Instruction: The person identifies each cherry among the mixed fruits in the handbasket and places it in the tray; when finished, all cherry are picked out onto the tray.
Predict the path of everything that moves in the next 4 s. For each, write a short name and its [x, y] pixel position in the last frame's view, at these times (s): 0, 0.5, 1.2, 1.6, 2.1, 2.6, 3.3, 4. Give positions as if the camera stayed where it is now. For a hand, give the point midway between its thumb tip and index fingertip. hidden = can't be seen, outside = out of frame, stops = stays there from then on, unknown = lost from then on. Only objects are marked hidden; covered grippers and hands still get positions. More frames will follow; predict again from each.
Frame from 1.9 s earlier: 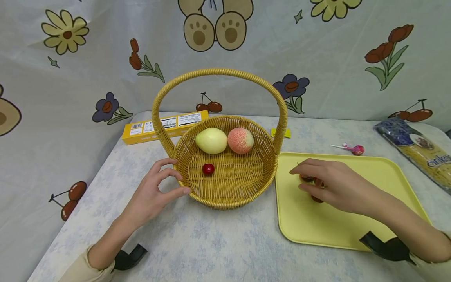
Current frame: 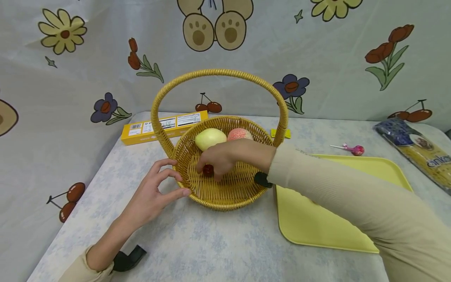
dark red cherry: [208, 170] [208, 169] [216, 163] [227, 169] [251, 167] [292, 176] [355, 185] [355, 198]
right hand: [210, 180] [215, 180] [216, 173] [230, 178] [249, 177] [293, 183] [353, 189] [354, 202]

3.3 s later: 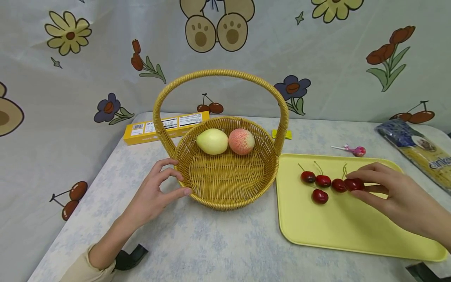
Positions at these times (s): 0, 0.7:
dark red cherry: [356, 186] [356, 199]
right hand: [353, 189] [356, 203]

